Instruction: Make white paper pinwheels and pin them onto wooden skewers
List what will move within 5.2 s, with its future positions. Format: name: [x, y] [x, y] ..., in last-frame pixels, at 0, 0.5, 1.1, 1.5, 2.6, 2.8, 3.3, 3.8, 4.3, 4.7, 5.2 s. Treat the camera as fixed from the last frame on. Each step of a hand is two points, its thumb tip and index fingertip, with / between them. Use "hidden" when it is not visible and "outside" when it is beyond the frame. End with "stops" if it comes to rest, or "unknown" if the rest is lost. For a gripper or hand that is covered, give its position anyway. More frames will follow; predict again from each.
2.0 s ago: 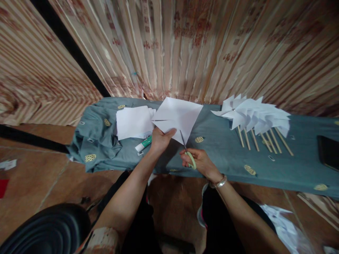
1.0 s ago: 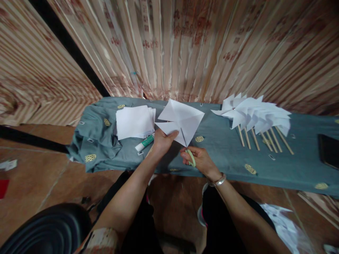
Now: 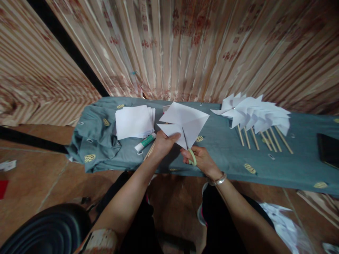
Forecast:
white paper square with diagonal slits: [181, 123] [181, 124] [181, 124] [181, 125] [187, 135] [191, 142] [204, 126] [192, 126] [184, 120] [190, 121] [190, 122]
scissors with pale green handles: [189, 149] [188, 149] [188, 149] [188, 149] [224, 140] [219, 143] [230, 135] [217, 133] [209, 158] stops
left hand: [180, 135]/[178, 131] [179, 134]/[177, 133] [179, 136]/[178, 132] [179, 135]/[177, 132] [178, 142]/[178, 139] [180, 146]/[181, 144] [182, 137]/[180, 135] [192, 140]/[185, 134] [185, 134]/[179, 127] [191, 136]/[184, 126] [191, 136]/[185, 129]
right hand: [179, 153]/[185, 160] [179, 153]/[184, 159] [179, 153]/[185, 160] [178, 153]/[183, 158] [220, 138]/[211, 142] [208, 146]/[207, 145] [215, 134]/[216, 136] [207, 132]/[206, 137] [206, 159]/[197, 162] [205, 162]/[199, 167] [205, 161]/[198, 166]

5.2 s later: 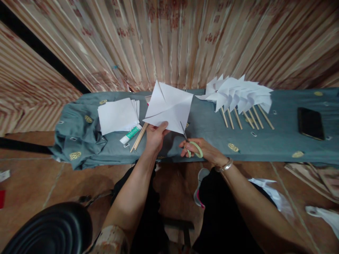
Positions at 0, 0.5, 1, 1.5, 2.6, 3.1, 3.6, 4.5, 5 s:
white paper square with diagonal slits: [168, 109] [168, 108] [168, 108] [166, 108] [170, 111] [169, 110] [173, 112] stops
left hand: [170, 122]/[166, 116] [169, 122]/[164, 114] [168, 122]/[163, 114] [167, 122]/[162, 114] [171, 124]/[166, 118] [170, 123]/[166, 120] [173, 126]/[170, 123] stops

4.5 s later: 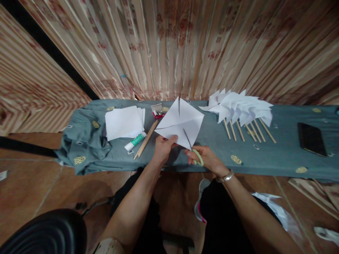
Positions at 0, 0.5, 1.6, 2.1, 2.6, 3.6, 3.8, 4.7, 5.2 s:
white paper square with diagonal slits: [180, 123] [179, 123] [179, 123] [178, 122] [180, 123] [178, 122] [178, 123] [173, 124] [172, 127]
scissors with pale green handles: [192, 149] [192, 149] [190, 147] [190, 147] [191, 147] [190, 146] [190, 147] [191, 152] [214, 136]
left hand: [180, 136]/[176, 133] [179, 136]/[174, 133] [178, 136]/[175, 134] [178, 136]/[174, 133] [180, 137]/[176, 135] [178, 136]/[174, 133] [178, 136]/[174, 134] [172, 134]/[169, 128] [170, 138]/[167, 133]
right hand: [184, 155]/[188, 159] [185, 154]/[189, 162] [183, 152]/[186, 159] [183, 152]/[187, 158] [184, 152]/[188, 158] [182, 151]/[185, 156] [183, 152]/[186, 157] [186, 158]/[186, 162] [205, 139]/[203, 138]

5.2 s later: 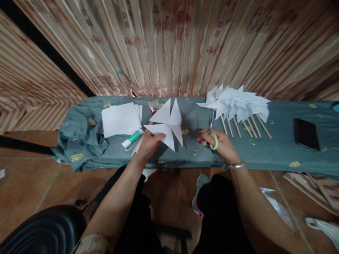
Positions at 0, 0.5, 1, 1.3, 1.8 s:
white paper square with diagonal slits: [168, 123] [177, 135] [178, 119] [185, 118] [181, 114]
scissors with pale green handles: [211, 133] [203, 126] [204, 121] stops
left hand: [167, 135]/[164, 130] [171, 145]/[168, 138] [170, 138]/[170, 137] [184, 146]/[177, 131] [181, 128]/[176, 124]
right hand: [201, 135]/[200, 134] [190, 131]/[195, 126] [192, 123]/[197, 127] [191, 124]/[195, 127] [193, 120]/[198, 126]

